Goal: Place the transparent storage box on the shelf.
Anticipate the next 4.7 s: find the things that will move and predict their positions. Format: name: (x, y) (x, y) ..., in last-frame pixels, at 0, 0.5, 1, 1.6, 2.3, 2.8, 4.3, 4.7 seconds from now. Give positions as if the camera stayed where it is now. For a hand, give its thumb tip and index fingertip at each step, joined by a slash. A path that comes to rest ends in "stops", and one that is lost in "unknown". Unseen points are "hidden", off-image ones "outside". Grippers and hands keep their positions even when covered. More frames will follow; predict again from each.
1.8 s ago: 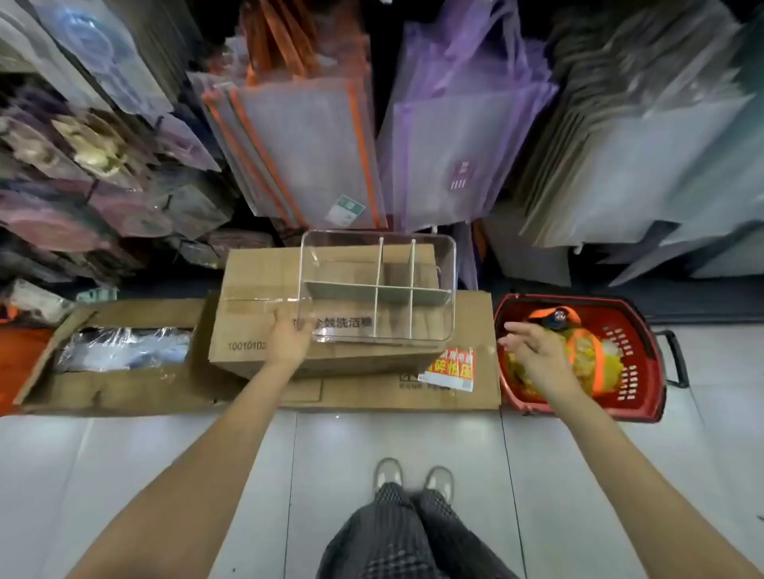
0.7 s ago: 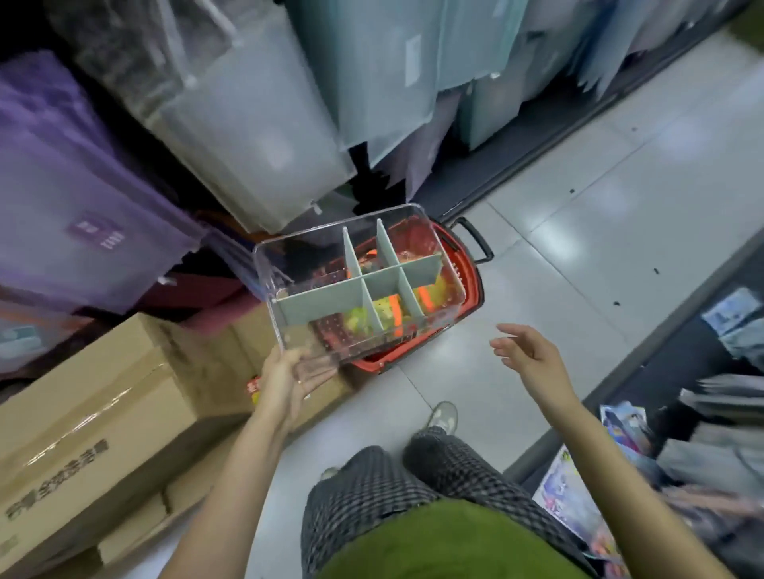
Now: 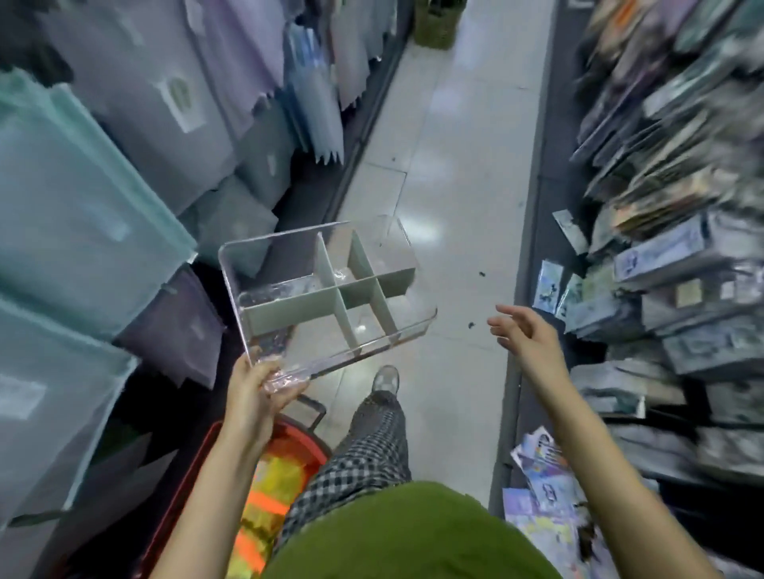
transparent storage box with dividers: (326, 298) (403, 116) outside outside outside outside outside outside
left hand: (279, 366)/(270, 350) (373, 128)/(365, 119) outside outside outside outside outside outside
right hand: (501, 319)/(494, 308) (547, 167)/(541, 165) outside outside outside outside outside outside

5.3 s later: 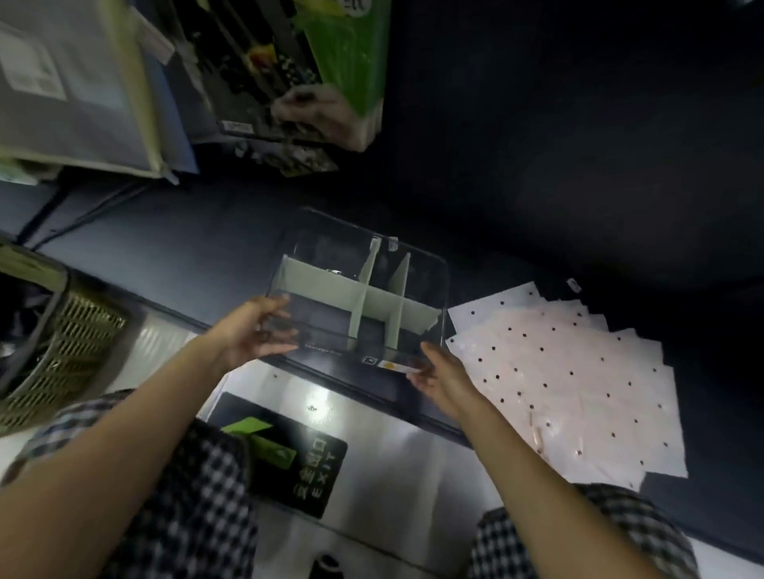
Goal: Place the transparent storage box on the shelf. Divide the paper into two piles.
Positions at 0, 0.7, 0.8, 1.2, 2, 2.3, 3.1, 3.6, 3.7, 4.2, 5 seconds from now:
transparent storage box with dividers: (358, 294) (353, 269) stops
fanned pile of polka-dot bags: (573, 388) (573, 388) (573, 388) (584, 397) (696, 442) (717, 451) (729, 456) stops
large polka-dot bag: hidden hidden hidden hidden (580, 382) (591, 390) (581, 394) (565, 380) (549, 374) (496, 354) (473, 354)
small polka-dot bag: hidden hidden hidden hidden hidden hidden hidden hidden hidden (581, 399) (555, 397)
left hand: (289, 299)/(287, 308) (369, 322)/(365, 294) (398, 348)/(401, 318) (437, 359)/(438, 326) (473, 421)/(472, 388) (527, 437)/(531, 404) (567, 442)/(567, 409) (544, 446)/(563, 420) (517, 439)/(535, 413) (493, 414)/(485, 373) (529, 425)/(511, 386)
right hand: (418, 344)/(416, 346) (444, 371)/(458, 351) (463, 382)/(478, 358) (508, 396)/(515, 370) (544, 422)/(555, 393) (593, 424)/(593, 404) (644, 415)/(625, 411) (620, 396)/(610, 415) (615, 395)/(597, 396) (563, 412)/(559, 400) (556, 436)/(542, 415)

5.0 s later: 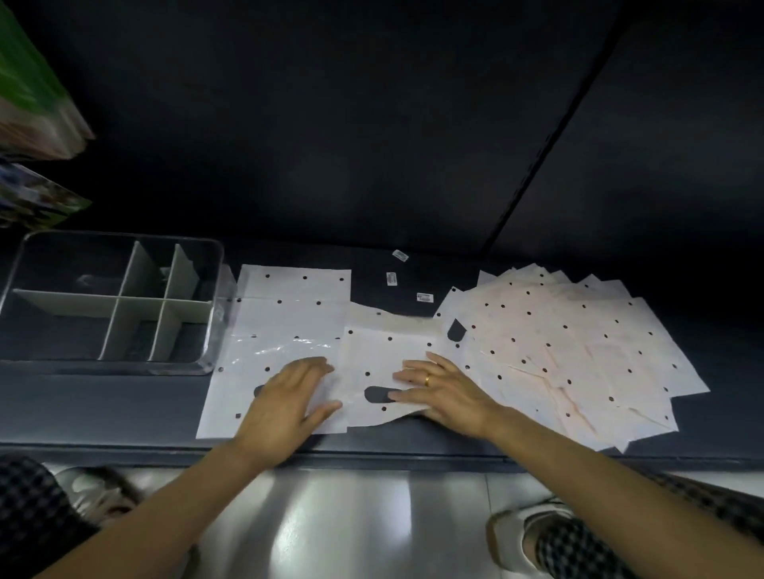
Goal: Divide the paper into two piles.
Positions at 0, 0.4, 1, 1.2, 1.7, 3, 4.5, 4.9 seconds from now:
small polka-dot bag: hidden hidden (413, 299) (388, 349) (393, 362) hidden hidden hidden
large polka-dot bag: hidden hidden hidden hidden hidden (386, 368) (287, 352) (287, 352)
large polka-dot bag: hidden hidden hidden hidden hidden hidden (420, 364) (396, 382)
left hand: (342, 399)/(333, 368) (380, 445)/(383, 393) (369, 364)/(372, 355) (330, 336)/(347, 340) (365, 389)/(368, 387) (339, 368)/(342, 367) (336, 343)/(353, 350) (333, 363)/(336, 359)
right hand: (412, 411)/(390, 392) (447, 363)/(455, 335) (436, 334)/(423, 326) (427, 387)/(414, 378) (561, 365)/(572, 357) (474, 364)/(472, 340) (412, 413)/(375, 411) (451, 372)/(449, 350)

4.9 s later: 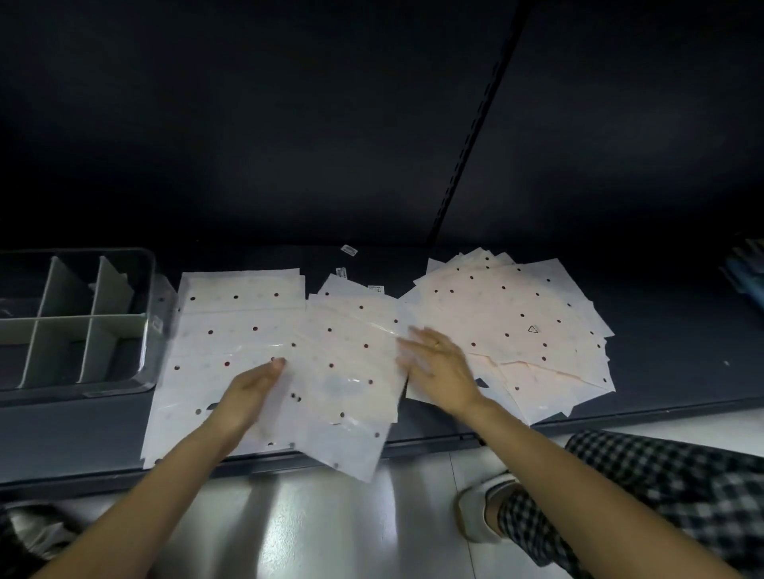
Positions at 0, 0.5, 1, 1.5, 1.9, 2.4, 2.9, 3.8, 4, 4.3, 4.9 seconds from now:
large polka-dot bag: (344, 375) (243, 362) (233, 362) hidden hidden hidden hidden hidden hidden hidden hidden
large polka-dot bag: hidden hidden (429, 339) (279, 341) (243, 352) (237, 357) (232, 361) hidden hidden hidden hidden
large polka-dot bag: hidden hidden hidden hidden hidden hidden (428, 316) (237, 359) stops
small polka-dot bag: hidden hidden hidden hidden hidden hidden hidden hidden hidden (472, 330) (359, 356)
left hand: (280, 364)/(286, 360) (193, 409)/(184, 406) (330, 377)/(324, 348) (224, 359)/(202, 346) (208, 387)/(185, 367) (263, 438)/(250, 395) (259, 413)/(250, 390) (193, 403)/(184, 402) (190, 419)/(175, 410) (297, 428)/(298, 398) (336, 412)/(337, 376)
right hand: (401, 359)/(399, 338) (510, 351)/(501, 332) (379, 381)/(351, 380) (430, 356)/(428, 342) (469, 358)/(472, 337) (480, 353)/(485, 346) (402, 345)/(391, 339) (504, 356)/(508, 351) (504, 359)/(518, 350) (441, 347)/(430, 325) (408, 363)/(399, 346)

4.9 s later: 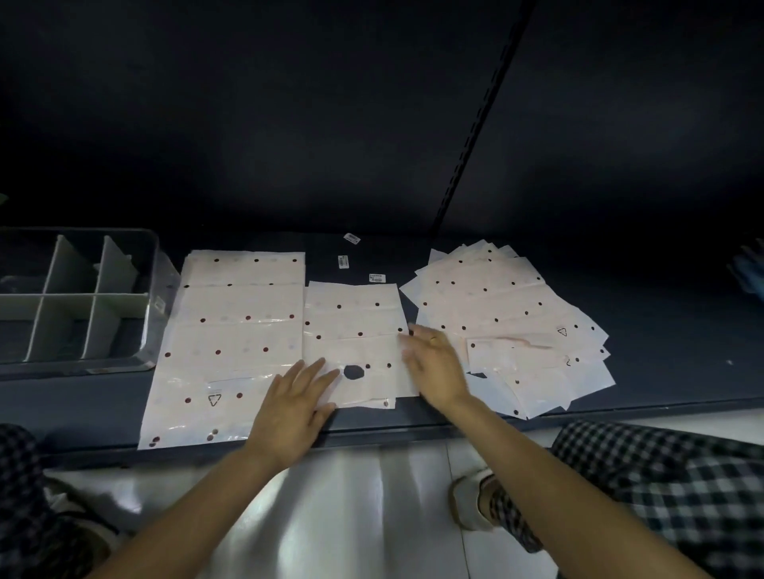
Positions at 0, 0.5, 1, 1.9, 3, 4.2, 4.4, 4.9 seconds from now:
small polka-dot bag: hidden (514, 363) (376, 358) (358, 343) hidden hidden hidden hidden
large polka-dot bag: hidden hidden hidden hidden (384, 334) (237, 346) stops
small polka-dot bag: hidden hidden hidden hidden hidden (403, 359) (372, 362) (359, 365)
left hand: (334, 396)/(336, 361) (338, 414)/(343, 378) (354, 328)/(374, 337) (311, 309)/(303, 298) (366, 323)/(373, 305) (364, 388)/(350, 327) (351, 367)/(337, 321) (305, 329)/(297, 293)
right hand: (407, 351)/(399, 334) (486, 341)/(485, 341) (362, 338)/(356, 326) (393, 342)/(387, 336) (362, 354)/(346, 345) (401, 317)/(385, 307) (349, 307)/(348, 313) (379, 322)/(377, 322)

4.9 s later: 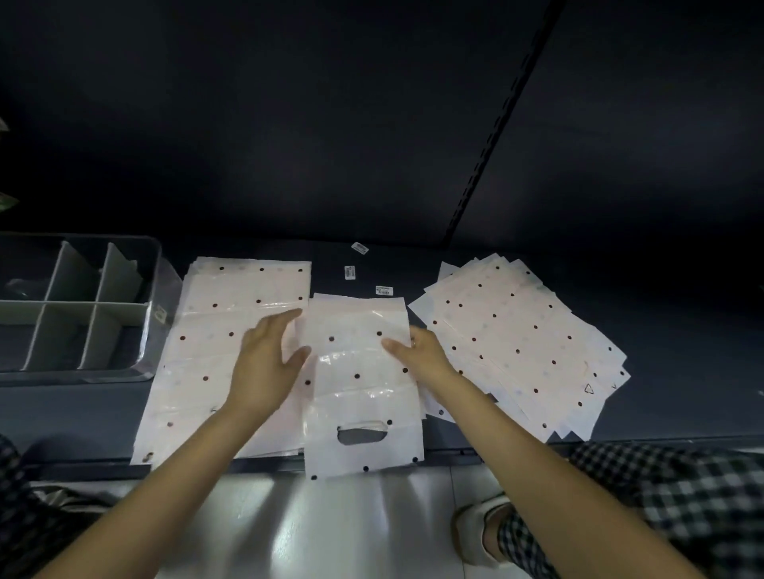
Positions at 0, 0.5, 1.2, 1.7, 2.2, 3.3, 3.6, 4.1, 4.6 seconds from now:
small polka-dot bag: (361, 384) (383, 371) stops
large polka-dot bag: hidden hidden (500, 347) (373, 384) (275, 361) (250, 361) (234, 361) hidden hidden
large polka-dot bag: hidden hidden hidden hidden hidden (493, 341) (409, 386) (307, 389) (244, 374)
left hand: (305, 346)/(298, 309) (363, 429)/(368, 388) (379, 406)/(386, 372) (313, 346)/(325, 338) (222, 351)/(216, 349) (216, 380)/(208, 395) (353, 393)/(340, 360) (254, 355)/(266, 361) (177, 356)/(163, 314)
right hand: (383, 339)/(381, 339) (469, 335)/(499, 311) (467, 328)/(465, 331) (400, 342)/(398, 329) (520, 363)/(514, 367) (457, 331)/(454, 325) (359, 351)/(357, 326) (411, 350)/(407, 330) (511, 363)/(505, 366)

